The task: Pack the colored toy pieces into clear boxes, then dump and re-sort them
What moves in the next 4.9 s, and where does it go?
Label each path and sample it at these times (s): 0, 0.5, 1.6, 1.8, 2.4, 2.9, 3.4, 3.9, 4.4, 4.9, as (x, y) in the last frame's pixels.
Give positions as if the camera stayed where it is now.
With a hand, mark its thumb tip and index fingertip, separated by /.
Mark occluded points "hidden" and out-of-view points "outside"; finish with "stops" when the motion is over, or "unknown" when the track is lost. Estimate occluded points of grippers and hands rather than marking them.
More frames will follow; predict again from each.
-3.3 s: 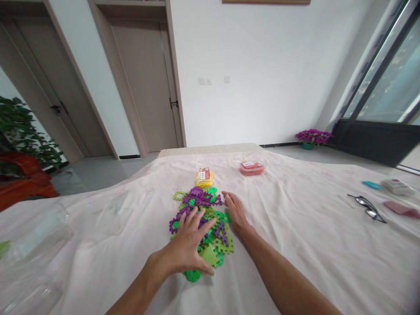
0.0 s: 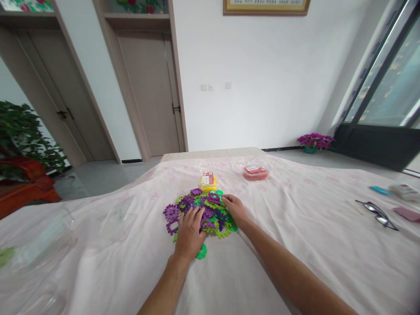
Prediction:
clear box for orange pieces: (255, 175) (255, 175) (246, 186) (241, 191) (191, 212) (197, 204) (193, 205) (190, 204) (190, 206) (193, 208)
clear labeled lid of orange-piece box: (255, 170) (255, 170) (247, 180) (242, 185) (193, 203) (204, 199) (201, 199) (197, 198) (195, 200) (212, 186)
bunch of orange toy pieces: (255, 176) (255, 176) (242, 187) (238, 192) (189, 214) (195, 204) (191, 202) (188, 201) (189, 206) (192, 207)
left hand: (200, 230)/(205, 209) (200, 230)/(204, 209) (198, 231)/(204, 208) (199, 232)/(206, 209) (172, 209)/(188, 200) (201, 220)/(194, 204) (197, 218)/(195, 201) (196, 214)/(190, 198) (196, 211)/(184, 196) (183, 212)/(173, 201)
right hand: (223, 198)/(219, 198) (227, 186)/(225, 183) (243, 190)/(242, 191) (243, 191)/(239, 188) (202, 221)/(193, 213) (197, 220)/(199, 201) (201, 216)/(196, 206) (203, 216)/(198, 209) (201, 217)/(198, 215) (224, 192)/(218, 188)

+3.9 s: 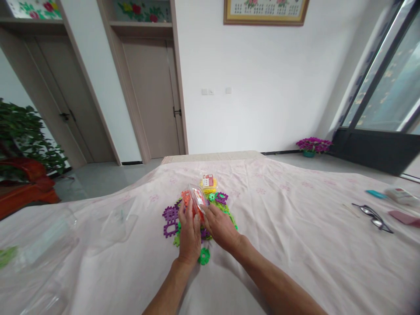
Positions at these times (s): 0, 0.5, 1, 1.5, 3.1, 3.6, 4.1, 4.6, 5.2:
clear box for orange pieces: (191, 205) (191, 206) (193, 210) (198, 195) (170, 194) (159, 194) (151, 194) stops
clear labeled lid of orange-piece box: (198, 199) (196, 201) (213, 188) (226, 194) hidden hidden hidden hidden hidden
bunch of orange toy pieces: (189, 202) (190, 208) (192, 209) (197, 197) (218, 215) (218, 215) (219, 216) (221, 216) (221, 226)
left hand: (196, 215)/(191, 199) (196, 212)/(184, 197) (184, 213)/(174, 202) (193, 204)/(183, 188) (162, 198)/(164, 202) unknown
right hand: (203, 217)/(198, 210) (201, 218)/(199, 217) (223, 194)/(218, 190) (238, 196)/(236, 200) (234, 192)/(230, 189) (236, 199)/(231, 199) (233, 199)/(227, 203) (226, 200)/(225, 195) (229, 202)/(227, 198)

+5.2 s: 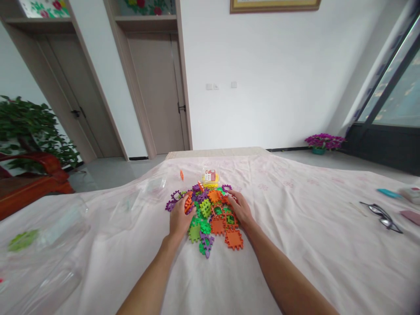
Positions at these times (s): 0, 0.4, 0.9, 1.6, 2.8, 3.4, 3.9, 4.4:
pile of colored toy pieces: (207, 218) (206, 216) (208, 218) (208, 217) (216, 222) (217, 221) (217, 221) (212, 220)
bunch of orange toy pieces: (221, 219) (223, 223) (224, 223) (224, 223) (223, 227) (223, 227) (223, 227) hidden
clear box for yellow pieces: (210, 180) (210, 180) (210, 180) (210, 180) (210, 180) (212, 179) (207, 177) (190, 189)
clear labeled lid of yellow-piece box: (210, 176) (210, 176) (210, 176) (210, 176) (210, 176) (211, 175) (206, 172) (187, 184)
bunch of yellow toy gears: (210, 184) (210, 184) (210, 184) (210, 184) (210, 184) (212, 182) (209, 180) (193, 195)
left hand: (193, 207)/(189, 196) (210, 220)/(215, 206) (194, 198)/(193, 190) (212, 203)/(212, 201) (207, 197)/(207, 196) (206, 176)/(202, 176) (199, 174)/(198, 174) (180, 193)/(176, 192)
right hand: (230, 196)/(228, 192) (222, 202)/(222, 198) (232, 194)/(227, 197) (232, 194)/(228, 196) (237, 192)/(232, 195) (236, 193)/(232, 196) (236, 195)/(232, 195) (201, 230)/(196, 214)

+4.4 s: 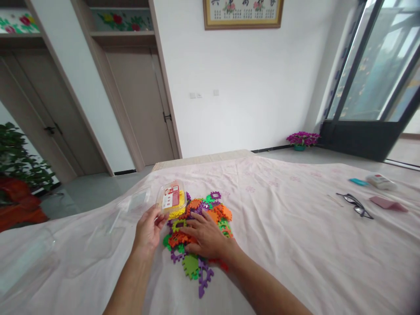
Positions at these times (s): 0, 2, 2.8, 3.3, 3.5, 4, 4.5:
pile of colored toy pieces: (199, 232) (208, 234) stops
clear box for yellow pieces: (173, 202) (183, 219) (192, 211) (196, 206) (193, 199) (182, 185) (190, 187)
clear labeled lid of yellow-piece box: (171, 197) (185, 210) (231, 206) (230, 204) (229, 203) (226, 199) (223, 197)
bunch of yellow toy gears: (177, 207) (183, 224) (196, 219) (203, 216) (201, 219) stops
left hand: (162, 207)/(158, 206) (186, 219)/(177, 208) unknown
right hand: (187, 246)/(180, 228) (188, 222)/(192, 231) (235, 190)/(233, 196) (235, 194)/(234, 200) (235, 194)/(234, 201) (236, 194)/(232, 199) (235, 193)/(232, 198)

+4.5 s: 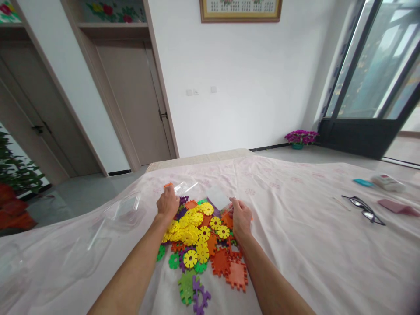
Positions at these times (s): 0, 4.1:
pile of colored toy pieces: (203, 244) (195, 239)
clear box for yellow pieces: (184, 191) (160, 194)
left hand: (175, 196)/(174, 187) (173, 214)/(173, 213)
right hand: (233, 198)/(230, 203) (216, 213)/(214, 208)

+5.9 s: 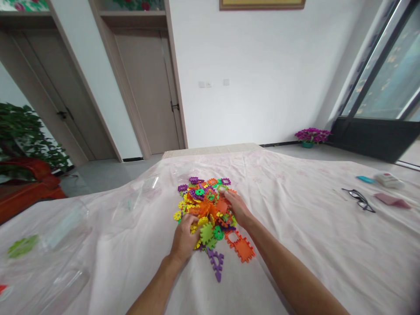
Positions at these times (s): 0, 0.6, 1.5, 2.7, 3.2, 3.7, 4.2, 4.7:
pile of colored toy pieces: (209, 215) (209, 217) (209, 217) (208, 215) (206, 211) (202, 209) (203, 211) (199, 212)
bunch of yellow toy gears: (192, 217) (194, 228) (193, 228) (188, 228) (182, 226) (181, 226) (174, 231) (178, 232)
left hand: (198, 227)/(200, 224) (200, 197)/(194, 187) (183, 199)/(184, 193) (225, 263)/(231, 224) (218, 221)/(224, 212) (229, 227)/(229, 221) (196, 204)/(193, 194) (256, 264)/(251, 242)
right hand: (225, 193)/(219, 194) (231, 202)/(226, 199) (236, 200)/(231, 196) (232, 196)/(226, 202) (237, 193)/(229, 197) stops

